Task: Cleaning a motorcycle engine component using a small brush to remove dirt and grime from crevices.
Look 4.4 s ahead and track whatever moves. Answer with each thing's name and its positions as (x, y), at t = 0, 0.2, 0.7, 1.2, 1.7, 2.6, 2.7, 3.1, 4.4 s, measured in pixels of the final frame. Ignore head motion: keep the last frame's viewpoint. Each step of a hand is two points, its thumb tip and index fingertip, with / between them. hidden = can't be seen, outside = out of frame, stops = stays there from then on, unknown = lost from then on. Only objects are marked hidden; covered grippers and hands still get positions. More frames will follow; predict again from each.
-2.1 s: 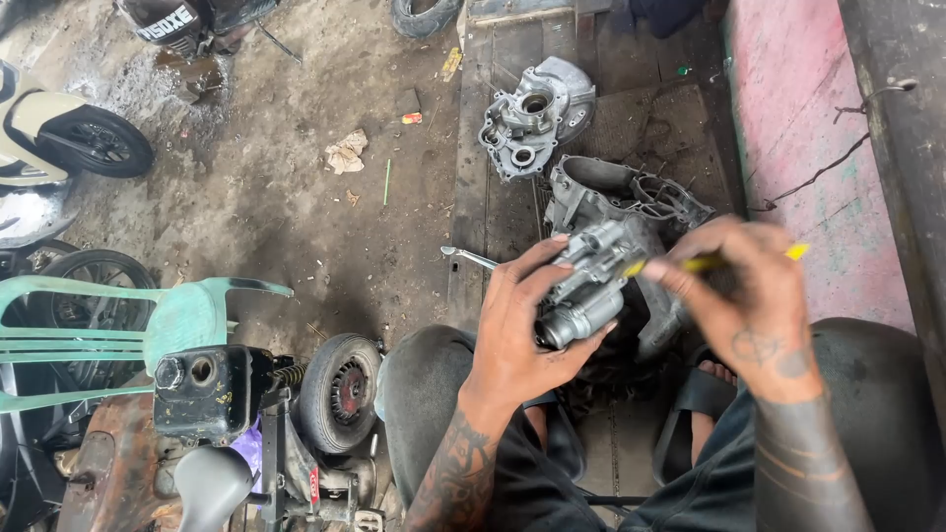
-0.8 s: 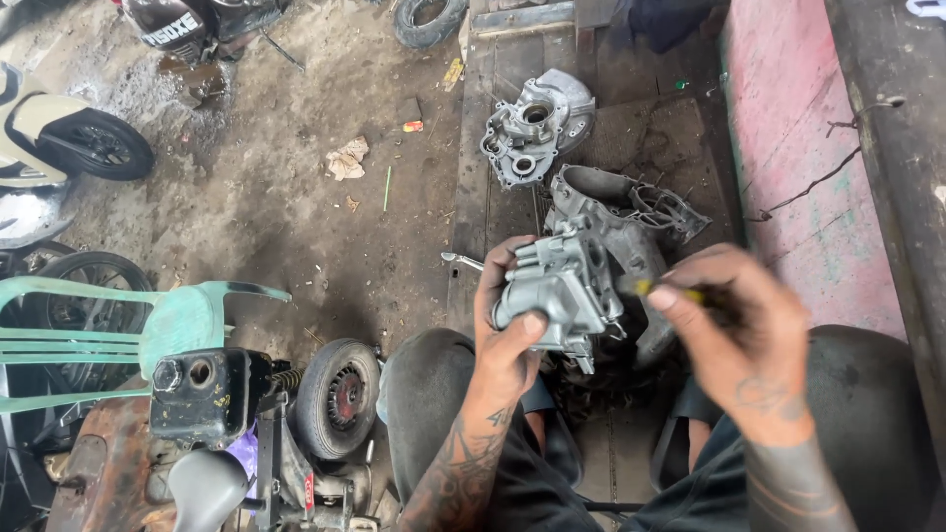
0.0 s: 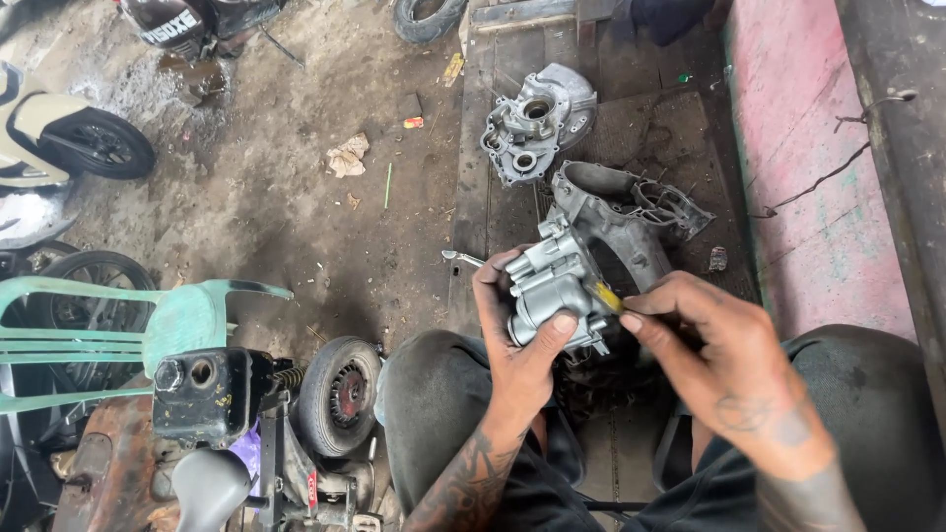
silver metal carburetor: (557, 290) (561, 290) (565, 293) (548, 284) (552, 289) (542, 283) (548, 283) (549, 291) (561, 319)
small yellow-handled brush: (650, 325) (650, 324) (729, 286) (728, 289) (715, 290) (693, 314) (705, 289) (733, 275) (703, 301)
left hand: (567, 318)/(521, 259) (570, 313)/(532, 258) (578, 313)/(534, 256) (552, 294)/(512, 250) (565, 304)/(518, 250) (496, 276)/(517, 251) (510, 280)/(519, 248) (505, 280)/(526, 248) (507, 277)/(575, 247)
right hand: (629, 324)/(631, 324) (617, 318)/(624, 309) (644, 308)/(640, 299) (652, 298)/(655, 293) (634, 306)/(636, 299) (634, 338)/(623, 315) (636, 315)/(628, 290) (672, 284)/(664, 272) (646, 298)/(644, 278)

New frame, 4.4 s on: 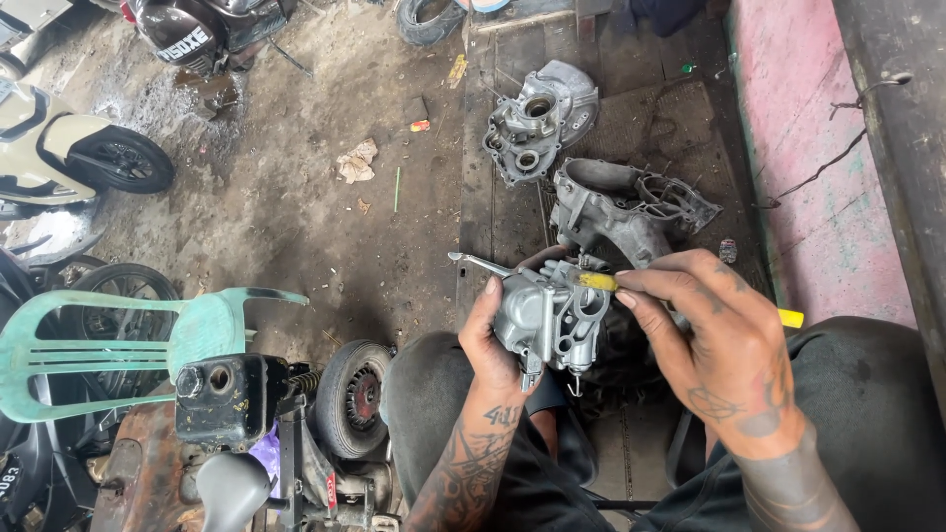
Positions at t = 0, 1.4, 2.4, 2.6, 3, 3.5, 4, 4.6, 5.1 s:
silver metal carburetor: (550, 318) (542, 333) (534, 321) (534, 319) (531, 320) (528, 319) (508, 331) (522, 316) (527, 316)
small yellow-handled brush: (683, 297) (685, 302) (620, 314) (605, 330) (611, 317) (602, 299) (584, 304) (612, 328) (680, 308)
left hand: (494, 279)/(563, 246) (476, 281)/(562, 262) (474, 299)/(534, 255) (473, 297)/(533, 256) (467, 293)/(531, 255) (474, 313)/(517, 257) (482, 378)/(485, 289) (457, 289)/(521, 252) (462, 282)/(526, 249)
right hand: (628, 296)/(624, 275) (667, 308)/(665, 278) (607, 314)/(597, 291) (593, 332)/(582, 307) (599, 322)/(589, 296) (603, 311)/(598, 293) (592, 323)/(587, 305) (594, 338)/(581, 315) (626, 327)/(609, 308)

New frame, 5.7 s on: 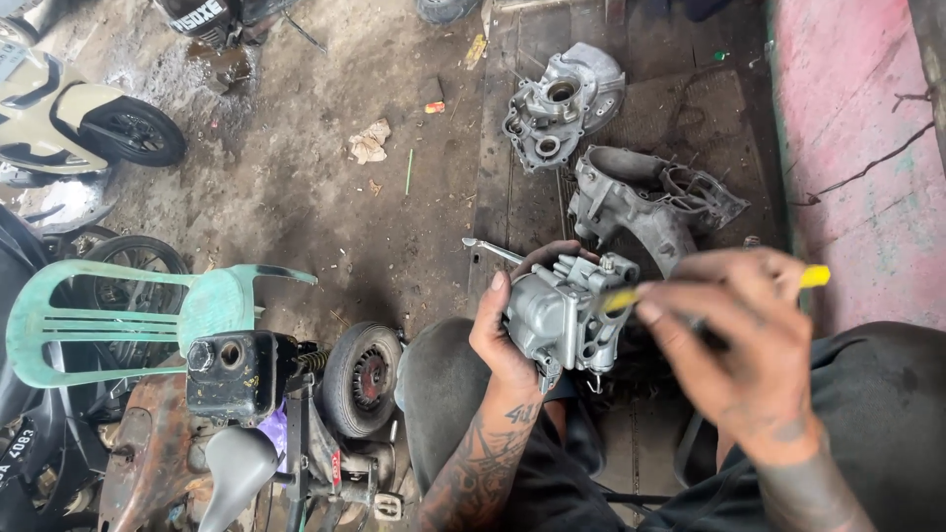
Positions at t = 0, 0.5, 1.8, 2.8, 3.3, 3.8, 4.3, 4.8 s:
silver metal carburetor: (568, 315) (556, 310) (571, 339) (587, 346) (591, 343) (557, 324) (559, 335) (553, 336)
small yellow-handled brush: (709, 288) (742, 281) (739, 303) (720, 310) (724, 311) (759, 299) (762, 283) (727, 305)
left hand: (502, 276)/(574, 247) (486, 273)/(561, 242) (566, 395)/(541, 304) (601, 395)/(567, 310) (603, 390)/(573, 302) (565, 373)/(526, 292) (558, 395)/(523, 307) (552, 389)/(518, 304)
right hand: (645, 308)/(643, 294) (690, 286)/(700, 273) (669, 314)/(664, 301) (639, 318)/(635, 305) (653, 310)/(645, 302) (673, 293)/(669, 280) (674, 280)/(674, 280) (655, 323)/(651, 316)

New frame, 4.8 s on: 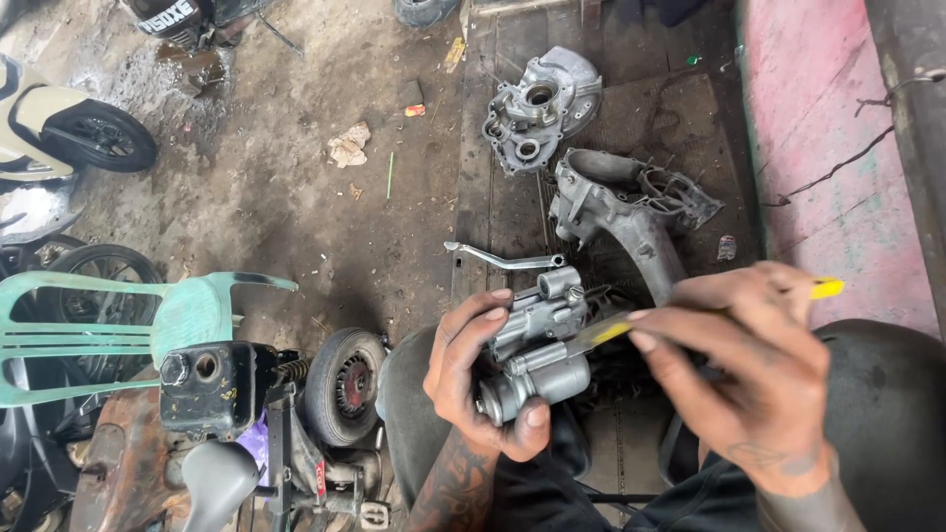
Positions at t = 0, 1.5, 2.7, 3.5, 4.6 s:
silver metal carburetor: (537, 347) (520, 354) (540, 307) (558, 319) (529, 310)
small yellow-handled brush: (709, 313) (696, 315) (687, 344) (715, 284) (736, 277)
left hand: (536, 403)/(501, 314) (511, 413)/(482, 324) (479, 283)/(528, 258) (504, 275)/(567, 258) (473, 271)/(538, 252)
right hand: (639, 331)/(635, 325) (647, 340)/(641, 319) (617, 357)/(601, 330) (638, 303)/(639, 288) (664, 276)/(665, 259)

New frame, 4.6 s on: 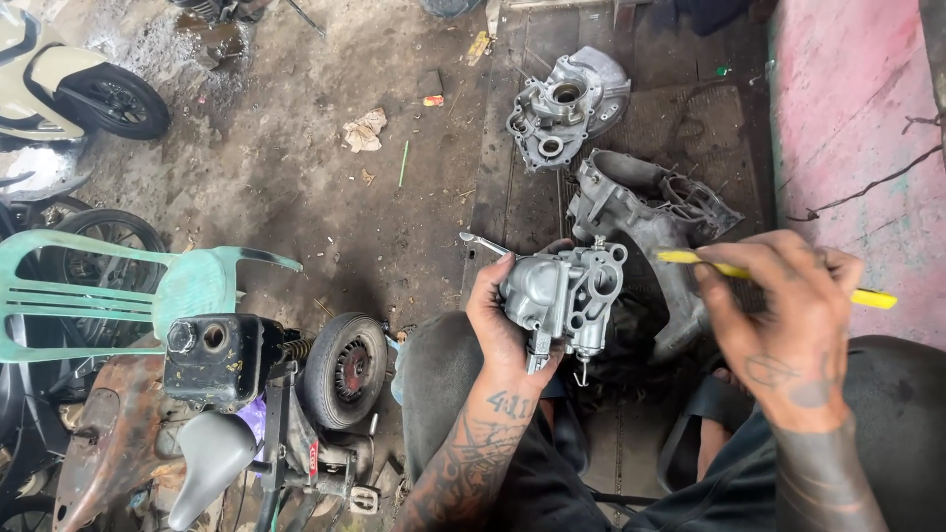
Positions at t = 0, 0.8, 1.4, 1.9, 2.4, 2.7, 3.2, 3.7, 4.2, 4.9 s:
silver metal carburetor: (560, 299) (572, 307) (571, 317) (563, 318) (555, 325) (505, 307) (555, 305) (569, 307) stops
small yellow-handled brush: (772, 278) (758, 298) (683, 329) (748, 317) (692, 375) (765, 322) (769, 312) (783, 292) (765, 293) (819, 268)
left hand: (508, 256)/(571, 243) (536, 282)/(561, 249) (546, 316)/(558, 282) (526, 310)/(545, 281) (491, 321)/(527, 295) (428, 298)/(470, 278) (492, 282)/(530, 263) (517, 282)/(547, 267) (511, 278)/(544, 265) (513, 273)/(542, 258)
right hand: (698, 273)/(701, 257) (669, 296)/(661, 286) (668, 325)/(654, 321) (671, 314)/(661, 309) (654, 328)/(648, 370) (782, 288)/(773, 295) (674, 301)/(665, 304) (674, 294)/(675, 293) (663, 293)/(658, 297) (707, 261)/(714, 270)

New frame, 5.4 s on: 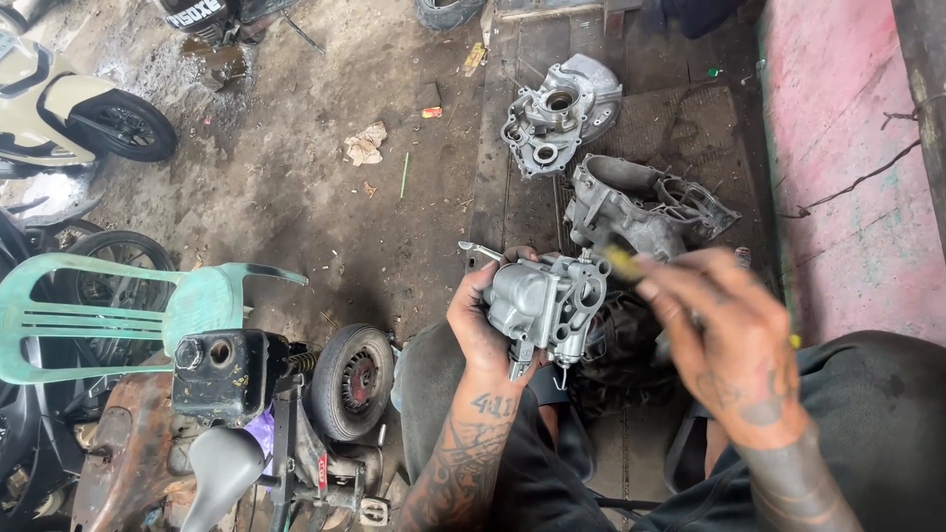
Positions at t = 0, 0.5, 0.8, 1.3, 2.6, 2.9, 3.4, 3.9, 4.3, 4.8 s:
silver metal carburetor: (544, 307) (540, 306) (534, 300) (551, 307) (567, 312) (567, 319) (569, 320) (569, 324) (566, 318) (564, 306)
small yellow-handled brush: (695, 300) (670, 320) (679, 314) (696, 283) (765, 270) (728, 290) (681, 309) (675, 309) (685, 309) (727, 299)
left hand: (490, 264)/(530, 257) (487, 265)/(529, 257) (482, 265)/(519, 254) (497, 272)/(539, 260) (525, 276)/(548, 265) (529, 285)/(551, 273) (532, 287)/(557, 276) (537, 290)/(564, 279) (527, 284)/(552, 272) (544, 288)/(554, 276)
right hand: (653, 294)/(643, 257) (612, 325)/(605, 296) (628, 307)/(615, 279) (639, 301)/(634, 295) (675, 287)/(672, 268) (658, 308)/(652, 295) (624, 340)/(612, 316) (624, 337)/(609, 313) (623, 343)/(616, 320) (637, 317)/(636, 296)

